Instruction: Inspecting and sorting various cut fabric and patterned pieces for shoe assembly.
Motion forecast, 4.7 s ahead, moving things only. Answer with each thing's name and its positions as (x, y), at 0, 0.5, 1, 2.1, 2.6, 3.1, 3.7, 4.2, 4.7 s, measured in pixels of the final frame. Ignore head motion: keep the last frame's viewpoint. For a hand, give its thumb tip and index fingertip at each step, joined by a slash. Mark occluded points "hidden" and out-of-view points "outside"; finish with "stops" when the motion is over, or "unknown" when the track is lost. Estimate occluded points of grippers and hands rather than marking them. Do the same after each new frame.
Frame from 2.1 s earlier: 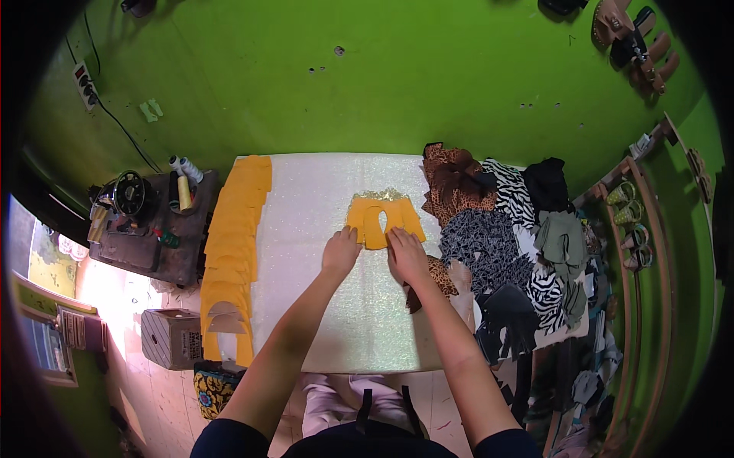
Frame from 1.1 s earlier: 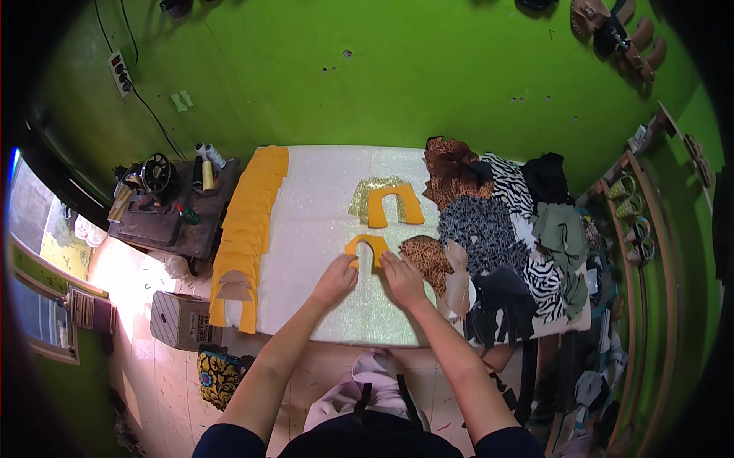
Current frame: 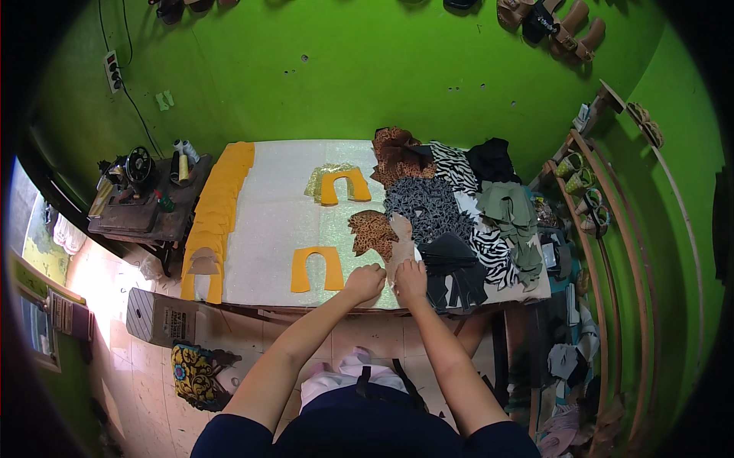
tan half-moon piece: hidden hidden hidden hidden hidden hidden (386, 239) (390, 242) (332, 243)
bunch of tan and white cut pieces: (400, 246) (401, 244) (402, 240) (404, 248) (398, 254) (399, 254) (395, 260) (390, 265) (394, 257)
left hand: (383, 280)/(381, 277) (405, 262)/(402, 260) (403, 259)/(404, 264) (374, 266)/(369, 264) (385, 258)/(385, 252) (394, 242)/(391, 240) (374, 230)/(370, 231) (389, 236)/(392, 245) (323, 248)/(326, 247)
right hand: (400, 277)/(403, 266) (412, 252)/(411, 255) (416, 249)/(416, 251) (436, 228)/(435, 228) (414, 252)/(413, 249) (413, 244)/(417, 234) (411, 256)/(402, 251) (408, 240)/(412, 227) (341, 247)/(342, 235)

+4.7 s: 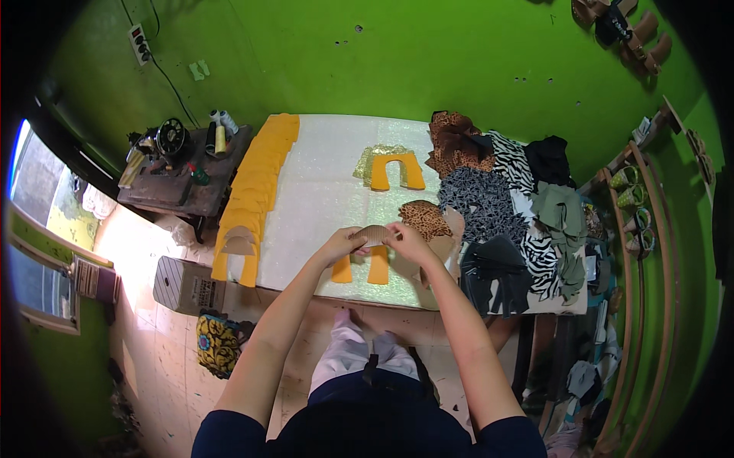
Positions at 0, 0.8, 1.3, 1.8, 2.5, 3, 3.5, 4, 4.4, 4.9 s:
yellow U-shaped fabric piece: (361, 256) (361, 256) (361, 256) (360, 256) (269, 264) (235, 267) stops
tan half-moon piece: (374, 234) (360, 244) (357, 242) (361, 241) (270, 246) (237, 250) stops
left hand: (364, 238)/(367, 236) (349, 251)/(342, 247) (347, 252)/(340, 224) (344, 249)/(343, 244) (257, 252)/(251, 247) (227, 257)/(224, 251) (230, 264)/(230, 254) (257, 261)/(257, 245) (349, 219)/(354, 205) (372, 196)/(374, 194)
right hand: (383, 239)/(385, 226) (375, 250)/(382, 246) (358, 251)/(379, 220) (377, 250)/(387, 232) (292, 250)/(294, 242) (258, 257)/(265, 251) (254, 267)/(257, 248) (263, 262)/(263, 247) (372, 211)/(373, 197) (414, 194)/(411, 183)

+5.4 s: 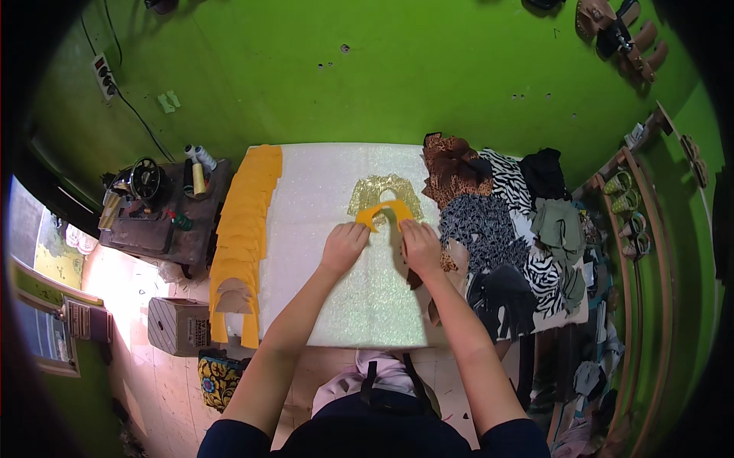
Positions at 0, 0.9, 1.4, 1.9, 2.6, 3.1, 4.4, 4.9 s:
yellow U-shaped fabric piece: (385, 213) (372, 296) (368, 301) stops
tan half-moon piece: hidden hidden (442, 273) (434, 268) (436, 265) (422, 251) (373, 283) (374, 286)
bunch of tan and white cut pieces: (448, 278) (450, 281) (445, 290) (442, 294) (444, 290) (443, 289) (452, 287) (452, 287)
left hand: (365, 241)/(365, 232) (390, 314)/(387, 305) (439, 281)/(429, 273) (438, 273)/(423, 263) (434, 272)/(431, 261) (414, 270)/(411, 256) (356, 288)/(355, 281) (358, 289)/(356, 285)
right hand: (407, 237)/(405, 223) (438, 298)/(444, 287) (446, 288)/(444, 280) (450, 272)/(445, 261) (446, 271)/(448, 262) (451, 268)/(449, 254) (389, 288)/(393, 285) (390, 291)/(395, 289)

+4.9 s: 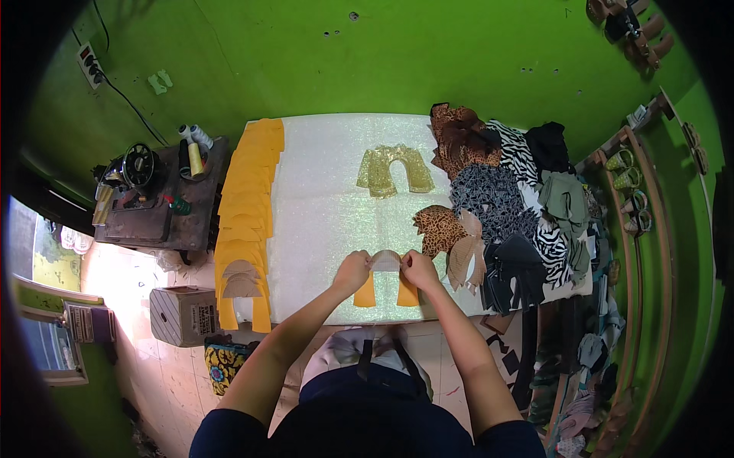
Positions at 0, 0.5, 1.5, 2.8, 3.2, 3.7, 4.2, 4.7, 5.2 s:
yellow U-shaped fabric piece: (385, 276) (385, 276) (385, 285) (244, 306) stops
tan half-moon piece: (385, 260) (368, 262) (384, 269) (243, 291) (243, 291) (247, 288) (241, 293) stops
left hand: (370, 264)/(367, 260) (366, 266)/(355, 254) (362, 274)/(357, 270) (237, 295)/(231, 287) (238, 294)/(230, 285) (259, 308)/(249, 288) (300, 274)/(296, 270) (378, 195)/(374, 194) (379, 188)/(377, 187)
right hand: (402, 264)/(406, 262) (378, 280)/(379, 259) (400, 270)/(406, 250) (273, 294)/(278, 285) (272, 294)/(275, 289) (264, 310)/(262, 287) (306, 275)/(299, 262) (411, 194)/(411, 183) (415, 182)/(417, 180)

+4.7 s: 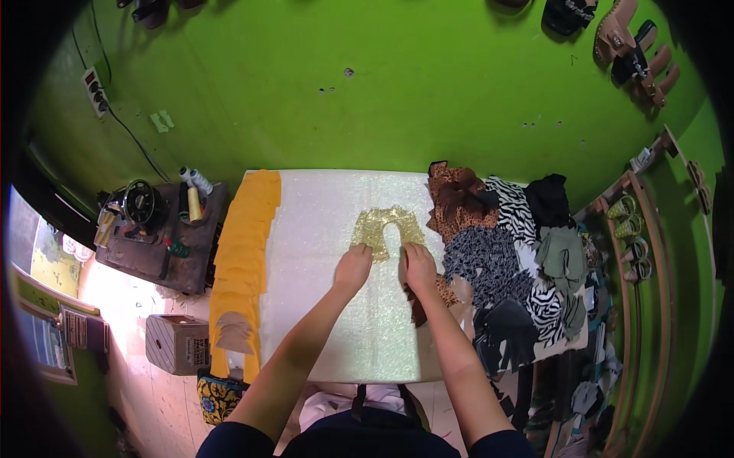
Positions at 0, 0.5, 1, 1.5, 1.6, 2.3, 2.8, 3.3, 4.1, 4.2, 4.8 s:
gold glitter U-shaped piece: (391, 228) (393, 228) (376, 273) (376, 324) (378, 325) (377, 333) stops
tan half-moon piece: hidden hidden hidden hidden hidden hidden hidden (439, 331) (424, 313) stops
bunch of tan and white cut pieces: (458, 303) (458, 303) (458, 303) (458, 303) (458, 303) (449, 321) (456, 324) (455, 329) (439, 320) (440, 320) (439, 314)
left hand: (372, 257)/(367, 255) (374, 248)/(371, 247) (366, 291)/(363, 288) (369, 345)/(363, 341) (374, 347)/(367, 342) (442, 317)/(437, 307) (448, 322)/(445, 316) (432, 328)/(429, 322) (413, 313)/(413, 310) (412, 313)/(414, 310) (426, 313)/(428, 312)
right hand: (405, 256)/(406, 245) (409, 244)/(411, 241) (390, 292)/(395, 289) (380, 341)/(386, 341) (383, 342)/(388, 340) (455, 307)/(451, 299) (464, 320)/(463, 311) (461, 318)/(458, 313) (437, 323)/(440, 309) stops

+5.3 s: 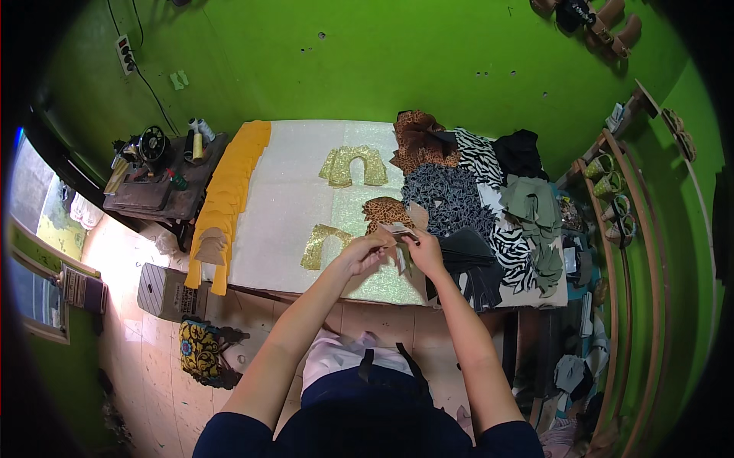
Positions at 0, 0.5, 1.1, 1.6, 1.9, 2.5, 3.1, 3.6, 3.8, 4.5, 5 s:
gold glitter U-shaped piece: (328, 242) (328, 242) (328, 242) (328, 242) (328, 242) (328, 242) (328, 242) (328, 242) (328, 242) (328, 243) (290, 194)
tan half-moon piece: (382, 237) (377, 239) (372, 241) (358, 244) (353, 238) (351, 228) (344, 231) (343, 239) (342, 239) (345, 242) (302, 195)
left hand: (382, 240)/(383, 241) (379, 239)/(380, 240) (371, 246)/(371, 243) (352, 248)/(355, 245) (342, 237)/(348, 237) (341, 223)/(347, 225) (333, 230)/(336, 230) (327, 240)/(325, 238) (327, 240)/(322, 239) (328, 244)/(325, 237) (290, 200)/(286, 195)
right hand: (403, 236)/(406, 232) (403, 227)/(408, 229) (414, 224)/(419, 218) (421, 220)/(424, 218) (383, 218)/(388, 196) (378, 237)/(378, 235) (352, 235)/(358, 233) (353, 246)/(360, 248) (354, 247)/(361, 249) (355, 250)/(365, 248) (319, 197)/(322, 197)

